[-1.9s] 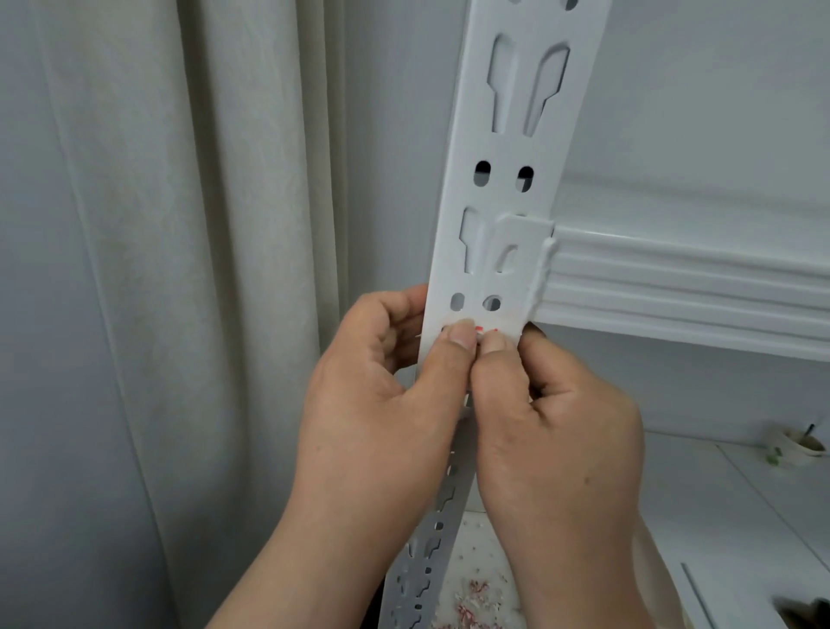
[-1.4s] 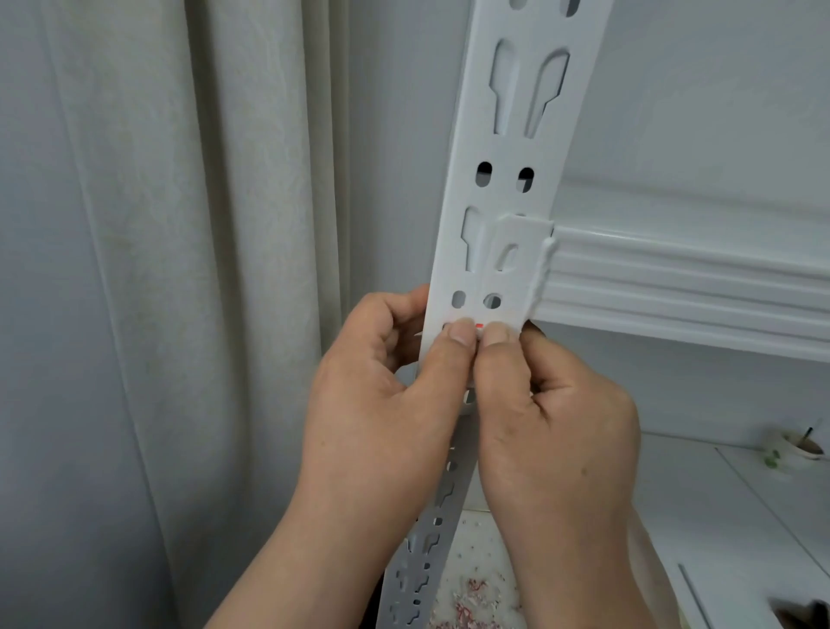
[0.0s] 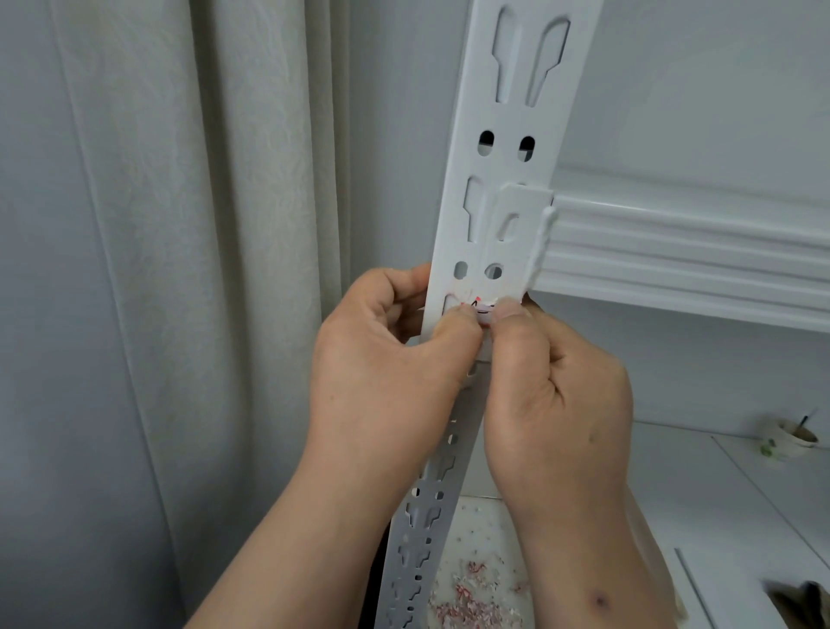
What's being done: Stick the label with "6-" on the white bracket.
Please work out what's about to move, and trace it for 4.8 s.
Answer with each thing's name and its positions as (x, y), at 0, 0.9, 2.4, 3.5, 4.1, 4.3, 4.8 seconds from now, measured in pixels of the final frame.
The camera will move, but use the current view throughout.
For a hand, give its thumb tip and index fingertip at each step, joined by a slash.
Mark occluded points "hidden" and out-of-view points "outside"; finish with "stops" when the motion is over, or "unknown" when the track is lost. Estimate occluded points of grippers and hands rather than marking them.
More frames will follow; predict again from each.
left hand: (479, 302)/(463, 275) (489, 287)/(466, 278) (448, 295)/(462, 274) stops
right hand: (506, 299)/(469, 363) (503, 309)/(474, 369) (505, 312)/(483, 356) (516, 317)/(480, 353) (494, 309)/(485, 356) (495, 313)/(484, 355) (498, 312)/(495, 364)

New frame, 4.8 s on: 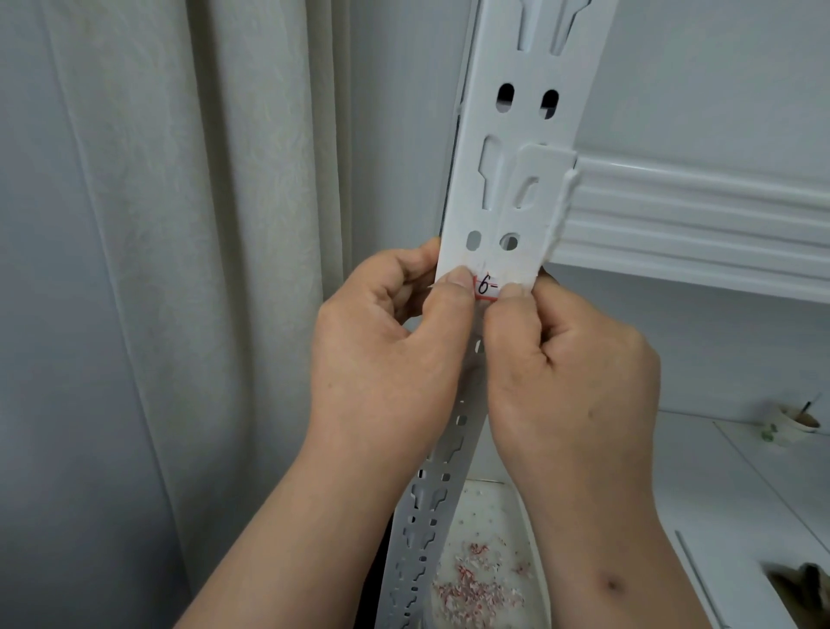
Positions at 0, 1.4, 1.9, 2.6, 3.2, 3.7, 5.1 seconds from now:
left hand: (462, 268)/(470, 246) (464, 270)/(464, 246) (469, 272)/(468, 245) (468, 273)/(466, 246) (469, 272)/(469, 246) (470, 273)/(466, 246) (472, 416)/(444, 356)
right hand: (513, 286)/(509, 340) (543, 311)/(530, 244) (510, 293)/(516, 280) (520, 293)/(515, 298) (508, 294)/(514, 293) (528, 314)/(528, 318) (521, 415)/(525, 474)

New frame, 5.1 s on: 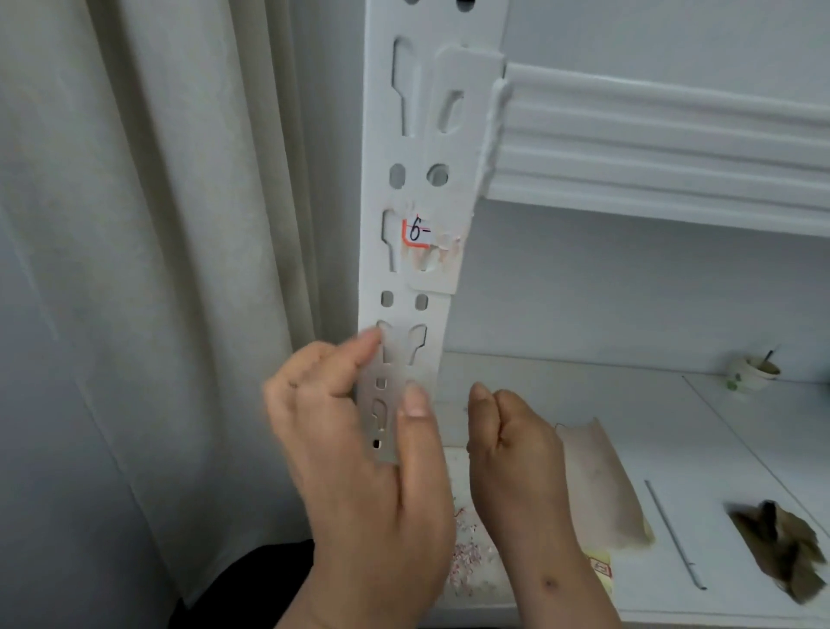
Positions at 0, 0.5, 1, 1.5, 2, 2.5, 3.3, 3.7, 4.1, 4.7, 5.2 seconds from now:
left hand: (413, 380)/(378, 316) (465, 465)/(488, 439) (442, 389)/(462, 358) (408, 240)/(396, 199) (413, 239)/(415, 222) (416, 246)/(400, 222) (428, 211)/(380, 187) (423, 243)/(390, 198) (421, 216)/(381, 183) (416, 213)/(379, 178) (428, 235)/(385, 185)

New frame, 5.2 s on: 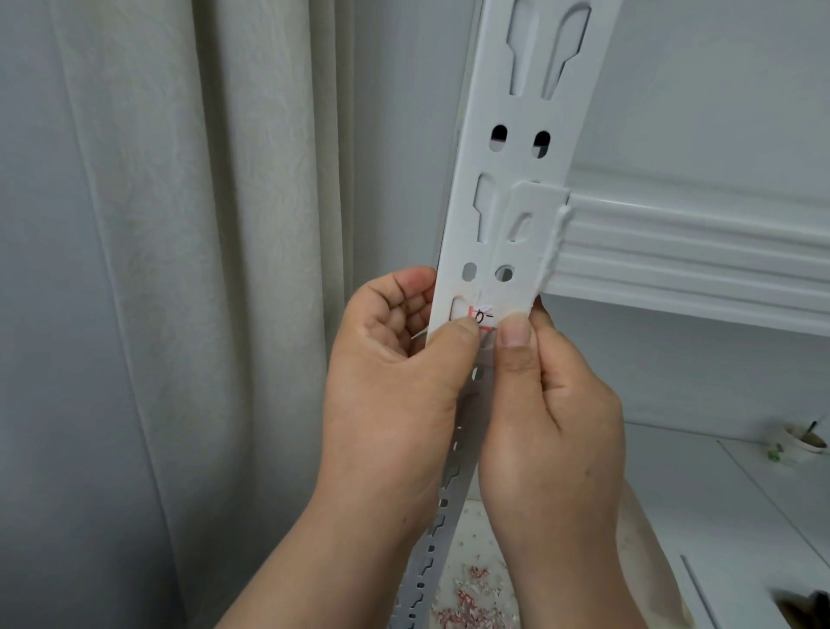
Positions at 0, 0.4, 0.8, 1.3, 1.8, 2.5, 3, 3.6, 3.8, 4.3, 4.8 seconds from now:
left hand: (487, 316)/(451, 271) (484, 307)/(451, 265) (487, 317)/(454, 266) (484, 313)/(453, 269) (478, 333)/(452, 271) (483, 322)/(455, 271) (480, 322)/(455, 275) (488, 299)/(444, 264) (490, 305)/(446, 265) (484, 320)/(448, 271) (487, 312)/(459, 273)
right hand: (524, 323)/(476, 292) (524, 323)/(476, 296) (526, 317)/(473, 305) (522, 320)/(471, 302) (528, 317)/(469, 329) (527, 323)/(472, 317) (526, 322)/(471, 316) (525, 321)/(468, 317) (525, 325)/(468, 308) (526, 326)/(473, 306) (525, 325)/(471, 300)

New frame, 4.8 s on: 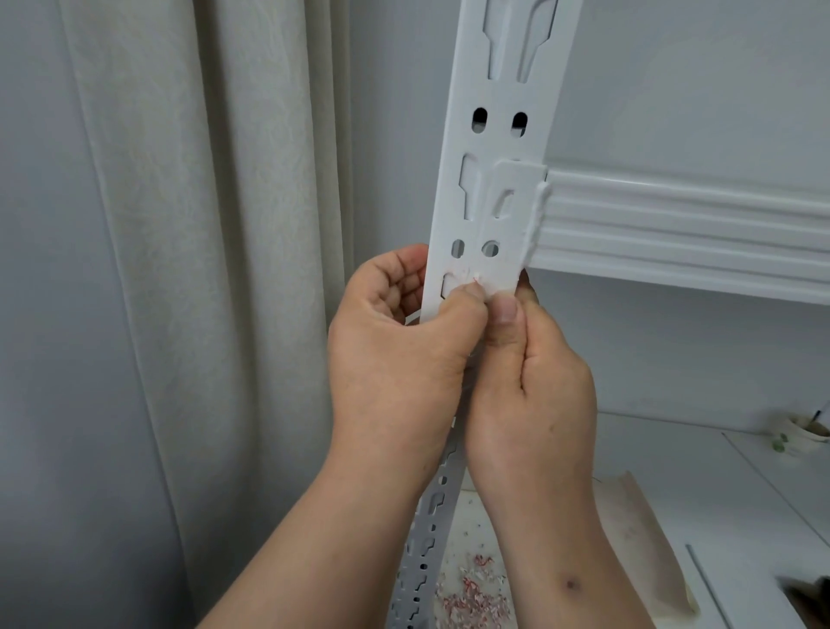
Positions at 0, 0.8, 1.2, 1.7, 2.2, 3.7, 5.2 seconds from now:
left hand: (477, 287)/(450, 251) (479, 273)/(450, 252) (473, 292)/(452, 254) (471, 293)/(444, 251) (475, 292)/(449, 253) (439, 306)/(419, 260) (549, 585)/(542, 611)
right hand: (512, 295)/(463, 278) (506, 291)/(459, 277) (507, 294)/(462, 279) (508, 296)/(470, 265) (506, 297)/(468, 269) (507, 301)/(481, 259) (529, 576)/(516, 572)

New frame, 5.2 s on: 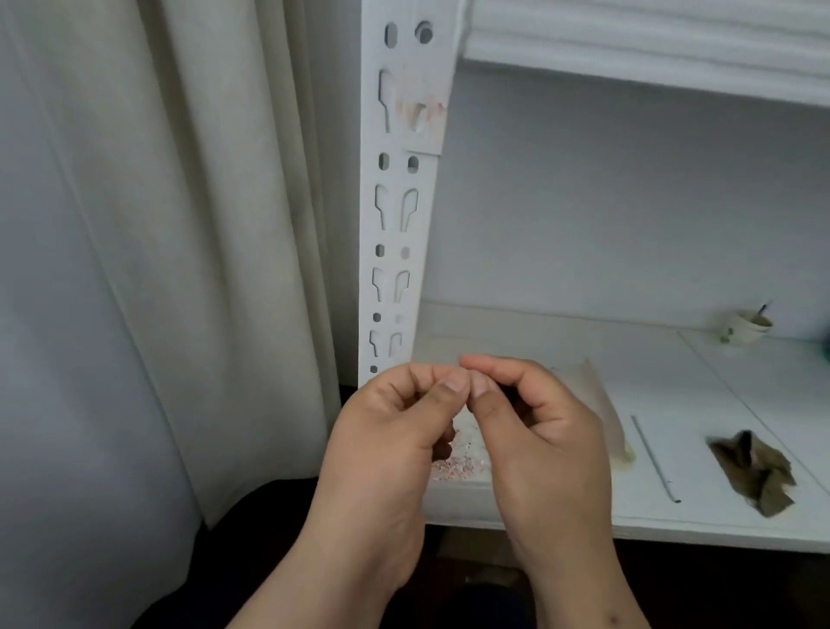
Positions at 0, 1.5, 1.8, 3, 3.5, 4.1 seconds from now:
left hand: (483, 373)/(475, 392) (467, 363)/(476, 377) (463, 366)/(474, 380) (456, 359)/(466, 370) (453, 358)/(461, 367) (379, 127)/(342, 74)
right hand: (468, 375)/(455, 368) (490, 379)/(474, 363) (470, 359)/(476, 390) (474, 365)/(482, 362) (480, 369)/(473, 361) (451, 114)/(466, 95)

